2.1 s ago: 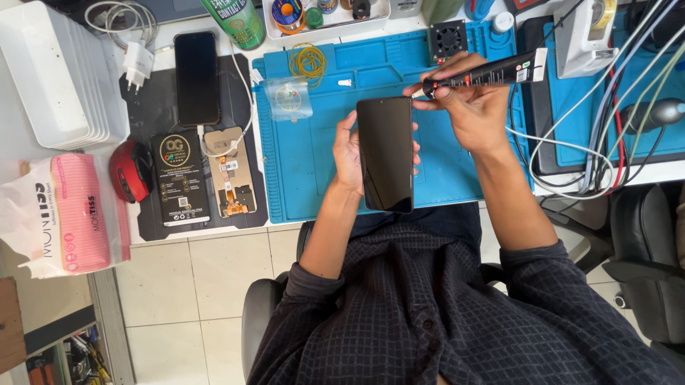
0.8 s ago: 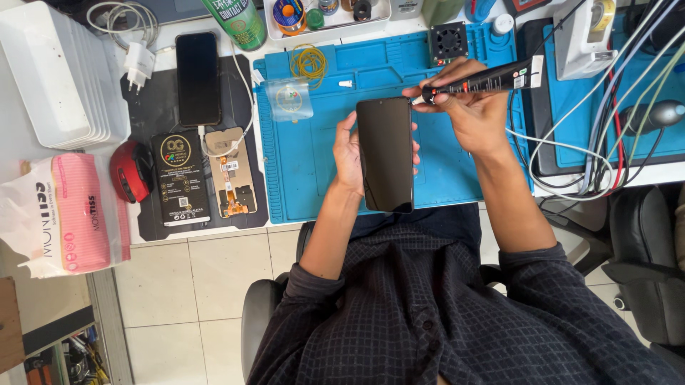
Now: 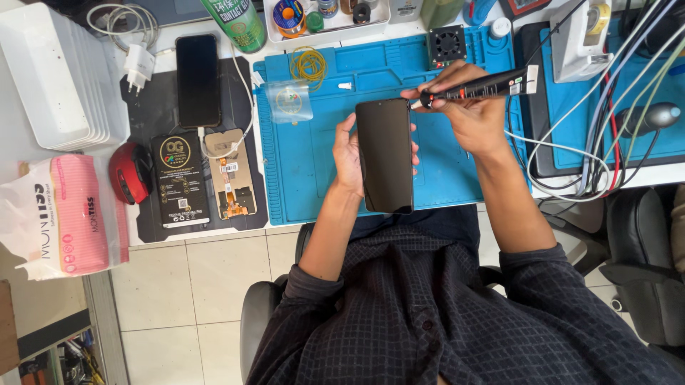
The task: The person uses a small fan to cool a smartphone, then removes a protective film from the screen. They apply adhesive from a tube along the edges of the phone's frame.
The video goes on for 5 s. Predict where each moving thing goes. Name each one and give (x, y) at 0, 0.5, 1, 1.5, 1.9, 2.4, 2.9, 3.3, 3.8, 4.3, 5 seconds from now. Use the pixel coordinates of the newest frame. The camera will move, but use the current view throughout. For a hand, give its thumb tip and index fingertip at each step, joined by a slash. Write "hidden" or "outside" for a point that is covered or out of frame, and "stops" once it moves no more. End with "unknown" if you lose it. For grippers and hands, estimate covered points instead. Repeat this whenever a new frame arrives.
black adhesive tube: (479, 89) (479, 94) (476, 99) (476, 100) (476, 103) (474, 106) (472, 108) (472, 108) (471, 111) stops
right hand: (429, 97)/(436, 89) (428, 101)/(436, 93) (427, 105)/(434, 98) (427, 106)/(433, 100) (428, 109)/(433, 103) (424, 113)/(431, 107) (423, 114)/(429, 108) (423, 116)/(429, 109) (422, 121)/(428, 114) (422, 119)/(428, 110) (421, 123)/(426, 116)

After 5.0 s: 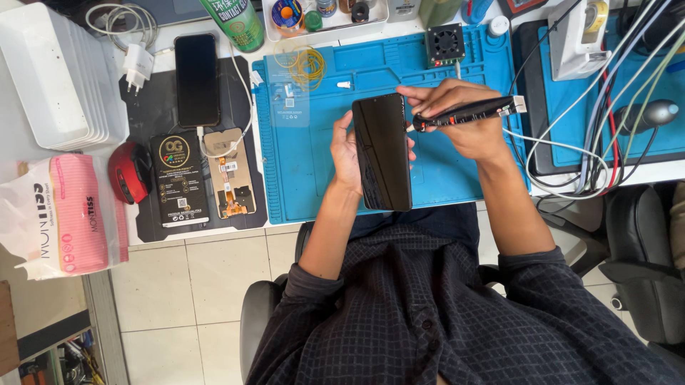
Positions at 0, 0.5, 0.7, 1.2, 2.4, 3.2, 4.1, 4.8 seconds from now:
black adhesive tube: (469, 113) (468, 120) (467, 121) (467, 124) (465, 129) stops
left hand: (346, 111)/(403, 121) (347, 111)/(402, 120) (347, 112)/(399, 118) (348, 113)/(397, 112) stops
right hand: (421, 122)/(426, 115) (419, 132)/(424, 121) (420, 134)/(423, 123) (420, 136)/(425, 125) (420, 139)/(424, 128) stops

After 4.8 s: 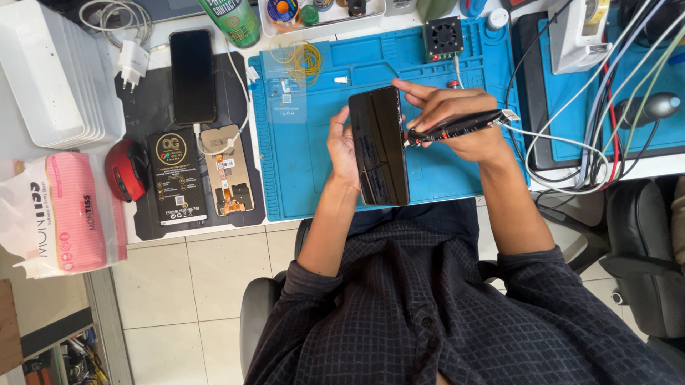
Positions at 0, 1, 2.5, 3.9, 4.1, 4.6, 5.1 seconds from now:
black smartphone: (379, 147) (379, 147) (382, 118) stops
black adhesive tube: (461, 126) (461, 123) (477, 131) (466, 136) stops
left hand: (343, 110)/(392, 107) (344, 109)/(391, 107) (375, 108)/(396, 106) (397, 125)/(393, 107) stops
right hand: (420, 141)/(421, 129) (417, 137)/(420, 124) (437, 123)/(443, 107) (428, 127)/(434, 122) stops

